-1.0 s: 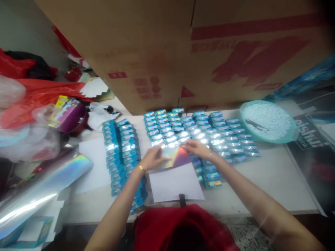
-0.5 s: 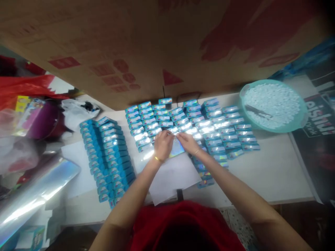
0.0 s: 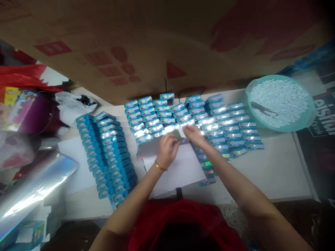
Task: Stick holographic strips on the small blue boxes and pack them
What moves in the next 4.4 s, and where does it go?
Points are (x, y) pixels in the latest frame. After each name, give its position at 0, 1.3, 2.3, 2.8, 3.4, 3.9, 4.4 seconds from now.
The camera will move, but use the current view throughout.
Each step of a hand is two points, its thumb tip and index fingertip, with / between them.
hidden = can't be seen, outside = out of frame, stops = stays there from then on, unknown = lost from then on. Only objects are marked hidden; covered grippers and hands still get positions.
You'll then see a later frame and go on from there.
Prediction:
white backing sheet with holographic strips: (172, 164) (157, 155) (157, 155) (176, 162) (170, 160) (173, 149) (173, 149)
holographic strip: (181, 139) (115, 141) stops
holographic strip: hidden hidden hidden hidden hidden (133, 154) (112, 149)
left hand: (180, 142)/(179, 144) (107, 142)/(107, 144) (142, 115)/(143, 114) (171, 136)/(171, 136) (174, 136)/(177, 135) (124, 156)/(121, 158) (105, 151)/(104, 153)
right hand: (184, 127)/(184, 132) (118, 138)/(119, 141) (154, 112)/(155, 107) (187, 131)/(190, 126) (179, 125)/(180, 130) (142, 153)/(144, 143) (118, 146)/(119, 149)

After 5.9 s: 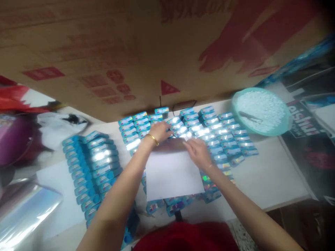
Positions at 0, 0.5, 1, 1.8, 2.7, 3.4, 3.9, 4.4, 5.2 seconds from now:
white backing sheet with holographic strips: (173, 169) (175, 178) (179, 170) (179, 164) (179, 164) (177, 165) (188, 185) (187, 193) (184, 191)
holographic strip: hidden hidden (178, 167) (122, 196) (173, 157) (174, 155) hidden hidden hidden
left hand: (174, 132)/(171, 131) (178, 147)/(179, 143) (175, 170)/(174, 171) (111, 203)/(106, 208) (170, 154)/(168, 153) (168, 127)/(167, 124) (172, 155)/(172, 154) (178, 166)/(175, 158) (187, 174)/(187, 173)
right hand: (186, 143)/(185, 147) (189, 144)/(188, 149) (195, 140)/(194, 141) (126, 190)/(131, 193) (175, 169)/(171, 161) (187, 157)/(182, 156) (190, 151)/(188, 141) (187, 157)/(185, 150) (188, 152)/(187, 155)

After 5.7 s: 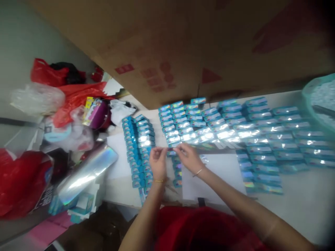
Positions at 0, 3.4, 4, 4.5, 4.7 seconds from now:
white backing sheet with holographic strips: (212, 171) (207, 170) (212, 176) (201, 173) (203, 173)
left hand: (167, 148)/(162, 149) (156, 100)/(155, 99) (204, 146)/(203, 145) (204, 148)/(206, 147) (207, 159)/(208, 159)
right hand: (175, 149)/(177, 152) (233, 130)/(231, 125) (219, 147)/(214, 143) (210, 142)/(208, 145) (215, 140)/(213, 142)

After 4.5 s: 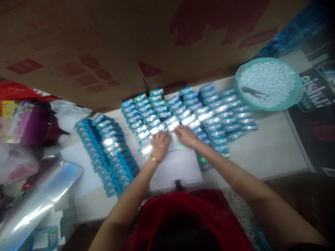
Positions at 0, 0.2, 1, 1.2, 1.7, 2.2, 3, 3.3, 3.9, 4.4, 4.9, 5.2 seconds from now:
holographic strip: hidden (176, 145) (118, 169) (117, 161) (118, 159) (114, 160) hidden hidden hidden hidden hidden hidden
holographic strip: hidden hidden hidden hidden hidden hidden hidden hidden (133, 176) (121, 167) stops
left hand: (170, 139)/(172, 138) (173, 149)/(174, 148) (113, 170)/(114, 172) (112, 165)/(113, 167) (115, 163)/(113, 163) (113, 161)/(114, 155) (169, 138)/(170, 137) (169, 142)/(172, 140) (127, 176)/(124, 178) (115, 171)/(115, 172) (116, 172)/(113, 168) (118, 177)/(120, 168)
right hand: (175, 132)/(174, 135) (179, 129)/(178, 131) (124, 163)/(128, 167) (124, 157)/(125, 160) (127, 156)/(127, 154) (128, 154)/(122, 149) (178, 136)/(177, 136) (174, 134)/(174, 137) (136, 176)/(140, 174) (127, 163)/(129, 166) (131, 164)/(129, 159) (131, 171)/(125, 167)

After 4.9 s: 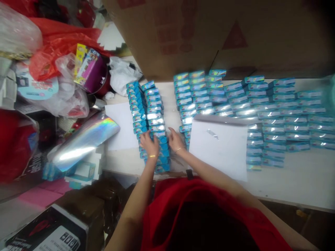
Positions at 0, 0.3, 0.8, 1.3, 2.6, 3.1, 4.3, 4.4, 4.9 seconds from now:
white backing sheet with holographic strips: (219, 147) (219, 147) (218, 147) (218, 157) (221, 151) (221, 151) (216, 159) (214, 160) (219, 157)
left hand: (155, 136)/(153, 132) (156, 141)/(158, 134) (215, 119)/(213, 116) (219, 133)/(220, 130) (157, 144)/(156, 145) (157, 142)/(154, 141) (210, 133)/(210, 131) (209, 132)/(209, 132) (213, 141)/(216, 142)
right hand: (170, 135)/(167, 130) (168, 141)/(162, 136) (231, 136)/(225, 136) (229, 130)/(224, 133) (169, 141)/(170, 144) (169, 138)/(169, 138) (225, 143)/(226, 134) (226, 137)/(223, 133) (220, 127)/(218, 131)

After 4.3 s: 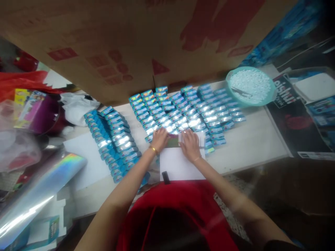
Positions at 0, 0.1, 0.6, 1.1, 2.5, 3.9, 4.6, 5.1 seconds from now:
white backing sheet with holographic strips: (182, 158) (180, 159) (182, 155) (183, 149) (183, 149) (185, 149) (182, 152) (182, 152)
holographic strip: hidden hidden hidden hidden hidden (164, 151) (138, 171) (138, 169)
left hand: (169, 138)/(169, 136) (167, 137)/(168, 137) (169, 143)/(172, 143) (140, 165)/(136, 166) (133, 153)/(133, 149) (160, 153)/(160, 154) (133, 176)/(132, 177) (134, 172)/(131, 172)
right hand: (180, 142)/(179, 135) (179, 137)/(178, 135) (172, 131)/(173, 134) (150, 160)/(152, 161) (151, 139)/(149, 134) (172, 128)/(172, 126) (145, 169)/(147, 172) (145, 167)/(146, 167)

